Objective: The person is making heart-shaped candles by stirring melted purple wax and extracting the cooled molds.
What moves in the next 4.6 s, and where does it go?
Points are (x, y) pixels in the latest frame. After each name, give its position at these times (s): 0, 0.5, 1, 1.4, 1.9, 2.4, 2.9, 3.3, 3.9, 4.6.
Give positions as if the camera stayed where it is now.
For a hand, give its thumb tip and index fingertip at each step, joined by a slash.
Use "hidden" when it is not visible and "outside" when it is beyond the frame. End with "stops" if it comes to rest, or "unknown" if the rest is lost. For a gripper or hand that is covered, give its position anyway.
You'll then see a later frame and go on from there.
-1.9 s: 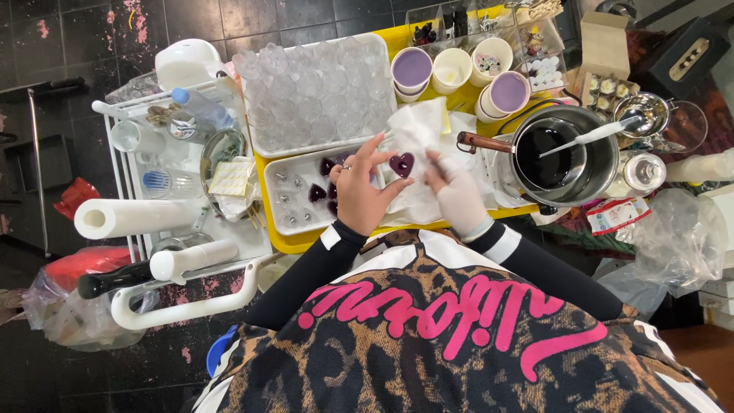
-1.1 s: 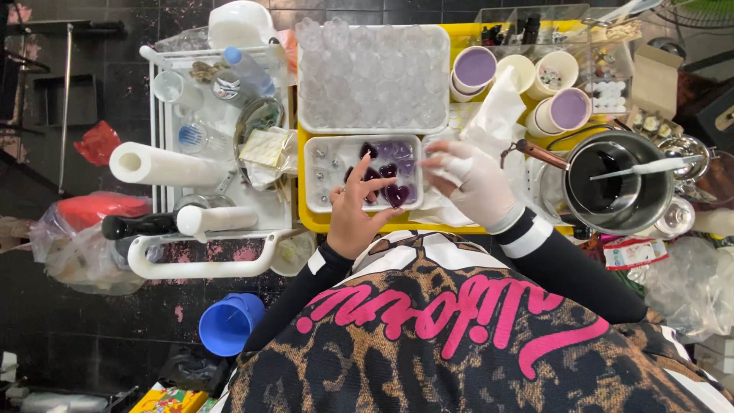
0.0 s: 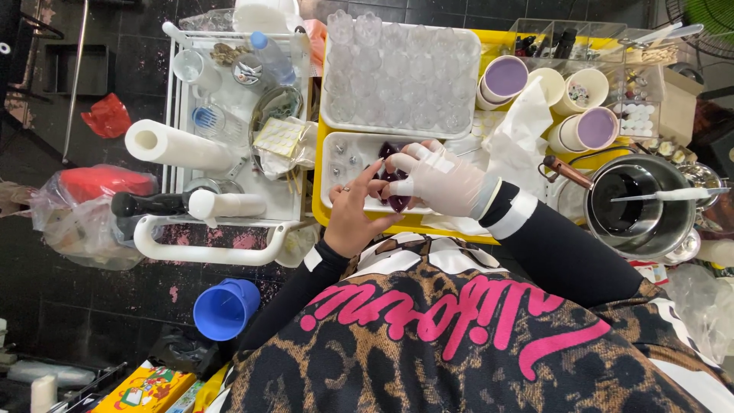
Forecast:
left hand: (399, 221)/(377, 164) (383, 192)/(362, 146) (369, 170)/(362, 140) (370, 170)/(362, 144) (370, 170)/(360, 145) (370, 172)/(360, 149) (369, 174)/(362, 149) (366, 176)/(359, 141) (369, 169)/(367, 139) (371, 179)/(365, 160)
right hand: (404, 206)/(381, 193) (419, 198)/(400, 167) (440, 220)/(436, 187) (442, 222)/(439, 191) (441, 226)/(438, 198) (443, 226)/(440, 198) (445, 222)/(442, 197) (449, 219)/(445, 196) (468, 222)/(468, 205) (465, 227)/(465, 209)

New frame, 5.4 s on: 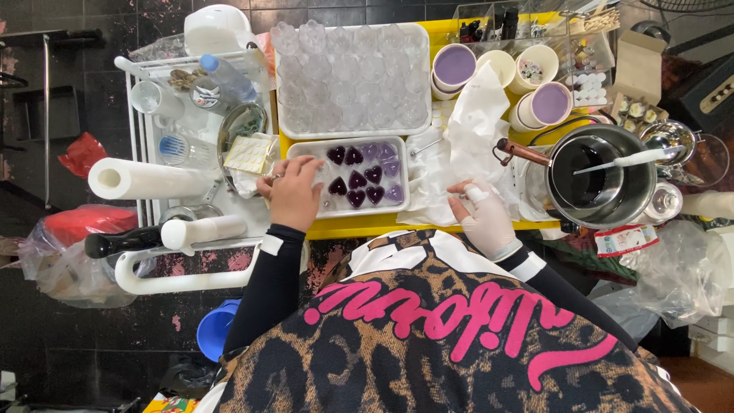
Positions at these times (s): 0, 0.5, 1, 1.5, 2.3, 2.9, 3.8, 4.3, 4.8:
dark purple heart candle: (337, 186) (337, 186) (337, 186) (337, 186) (337, 186) (338, 186) (340, 186) (327, 171) (321, 158)
clear heart mold with wick: hidden (325, 165) (323, 165) (321, 168) (388, 183) (443, 195) stops
left hand: (321, 187)/(320, 163) (323, 178)/(326, 156) (320, 177)/(324, 156) (323, 178)/(323, 158) (427, 197)/(445, 188) (364, 192)/(360, 174) (344, 197)/(340, 174) (335, 182)/(319, 156) (331, 170)/(313, 142)
right hand: (450, 201)/(451, 193) (447, 202)/(446, 191) (447, 198)/(447, 190) (448, 197)/(448, 188) (474, 182)/(471, 171) (465, 186)/(460, 176) (473, 189)/(467, 179) (472, 191)/(468, 181) (475, 194)/(471, 184)

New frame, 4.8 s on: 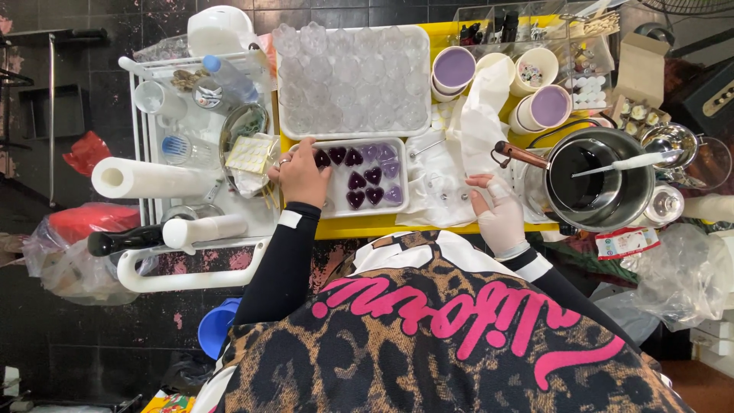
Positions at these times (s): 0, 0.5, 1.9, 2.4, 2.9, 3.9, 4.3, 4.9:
dark purple heart candle: (356, 198) (354, 197) (303, 168) (300, 157) stops
left hand: (331, 171)/(313, 142) (357, 212)/(339, 182) (312, 176)/(287, 160) (309, 166)/(283, 149) (312, 169)/(289, 150) (304, 166)/(291, 142) (315, 180)/(298, 148) (332, 176)/(305, 141)

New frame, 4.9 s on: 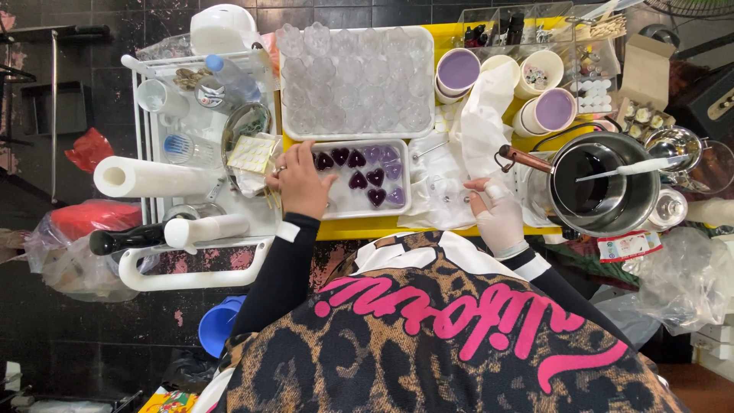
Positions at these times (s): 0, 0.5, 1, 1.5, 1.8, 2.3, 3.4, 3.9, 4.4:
clear heart mold with wick: (467, 198) (467, 198) (467, 198) (453, 198) (450, 194) (451, 209) (524, 265) (548, 258) (544, 246)
left hand: (338, 177)/(311, 143) (363, 193)/(352, 180) (352, 186)/(347, 173) (343, 200)/(336, 181) (352, 204)/(345, 190) (442, 233)/(442, 188) (479, 245)/(507, 229) (497, 233)/(524, 223) (512, 248)/(520, 223)
right hand: (473, 195)/(469, 186) (447, 203)/(457, 177) (450, 204)/(460, 180) (442, 203)/(448, 188) (446, 198)/(453, 187) (452, 214)/(458, 200) (521, 275)/(530, 255) (548, 260)/(556, 249) (629, 160)/(646, 140)

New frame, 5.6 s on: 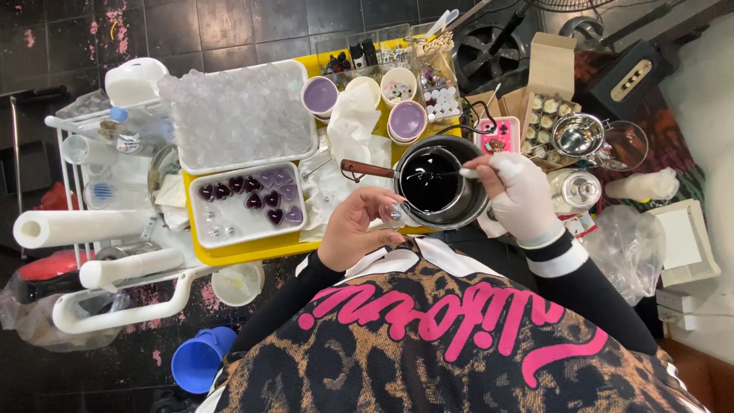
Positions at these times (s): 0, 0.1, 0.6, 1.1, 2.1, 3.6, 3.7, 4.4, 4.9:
clear heart mold with wick: (393, 212) (393, 211) (397, 211) (385, 200) (399, 195) (437, 183) (436, 182) (423, 176) (416, 196)
white-handled metal spoon: (464, 172) (468, 183) (481, 171) (474, 174) (474, 166) (493, 199) (497, 202) (544, 155) (488, 162)
left hand: (397, 238)/(390, 203) (398, 238)/(390, 206) (402, 230)/(397, 205) (395, 217)/(384, 183) (408, 213)/(392, 190) (445, 198)/(431, 174) (446, 200)/(431, 174) (436, 196)/(406, 155) (425, 218)/(394, 161)
right hand: (477, 167)/(471, 166) (478, 178)/(474, 178) (494, 174)/(491, 168) (500, 155)/(485, 162) (506, 146)/(489, 156) (499, 221)/(501, 210) (503, 227)/(505, 216) (605, 144)/(578, 154) (507, 152)/(499, 155)

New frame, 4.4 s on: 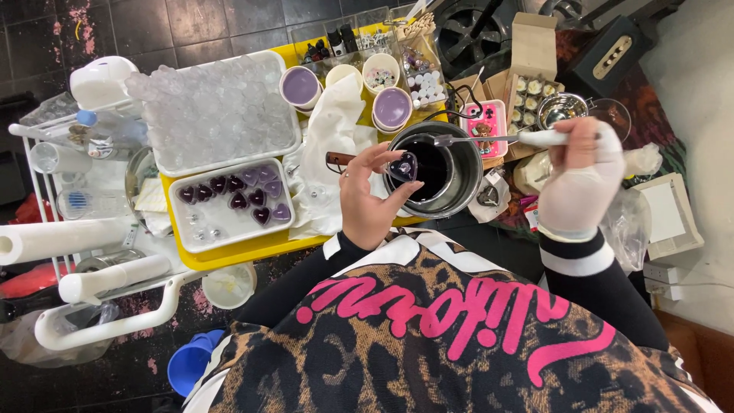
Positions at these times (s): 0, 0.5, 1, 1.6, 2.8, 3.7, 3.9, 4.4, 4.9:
clear heart mold with wick: (404, 166) (398, 187) (392, 206) (392, 201) (423, 178) stops
white-handled metal spoon: (522, 138) (468, 148) (468, 148) (469, 153) (517, 138) (497, 162) (495, 166) (492, 169) (492, 174)
left hand: (418, 186)/(384, 145) (409, 209)/(373, 153) (396, 233)/(385, 166) (394, 222)/(391, 165) (414, 196)/(403, 134) (417, 193)/(397, 123) stops
right hand: (582, 123)/(556, 135) (486, 137)/(479, 141) (487, 139)/(480, 142) (494, 136)/(480, 144) (576, 110)/(551, 123) (552, 157)/(534, 163) (547, 170)/(532, 167) (536, 178)/(522, 172) (534, 192)/(523, 183)

